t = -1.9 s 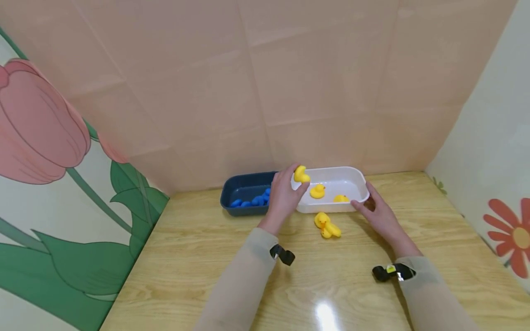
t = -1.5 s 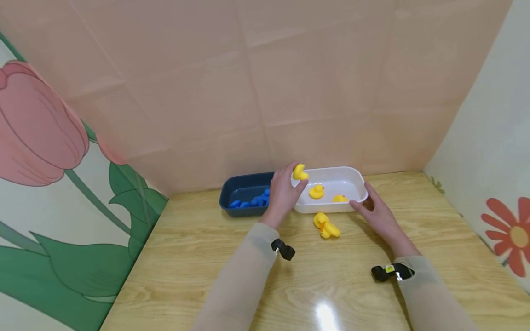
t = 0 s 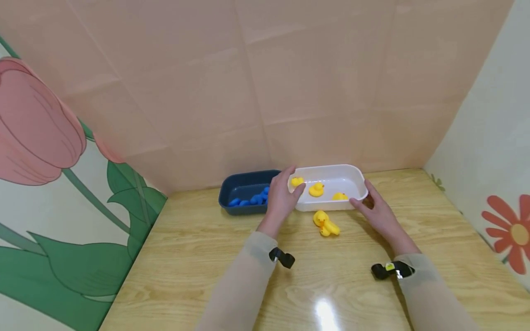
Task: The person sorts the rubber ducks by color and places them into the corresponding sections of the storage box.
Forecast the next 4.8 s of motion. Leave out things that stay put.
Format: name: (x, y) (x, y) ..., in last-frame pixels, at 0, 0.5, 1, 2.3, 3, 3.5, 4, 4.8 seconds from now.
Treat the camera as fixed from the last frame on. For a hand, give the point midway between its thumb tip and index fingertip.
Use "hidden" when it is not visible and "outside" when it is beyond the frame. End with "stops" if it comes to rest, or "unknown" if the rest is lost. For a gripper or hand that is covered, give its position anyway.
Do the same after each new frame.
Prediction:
yellow rubber duck: (330, 228) (330, 228) (330, 228) (330, 228) (333, 233) (331, 230) (326, 214) (315, 183)

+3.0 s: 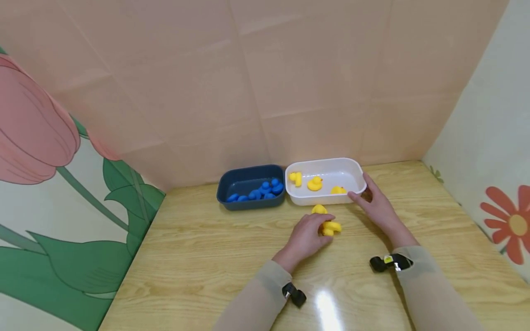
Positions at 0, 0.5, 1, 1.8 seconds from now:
yellow rubber duck: (331, 228) (330, 225) (325, 209) (313, 179)
left hand: (344, 228) (343, 226) (338, 210) (327, 180)

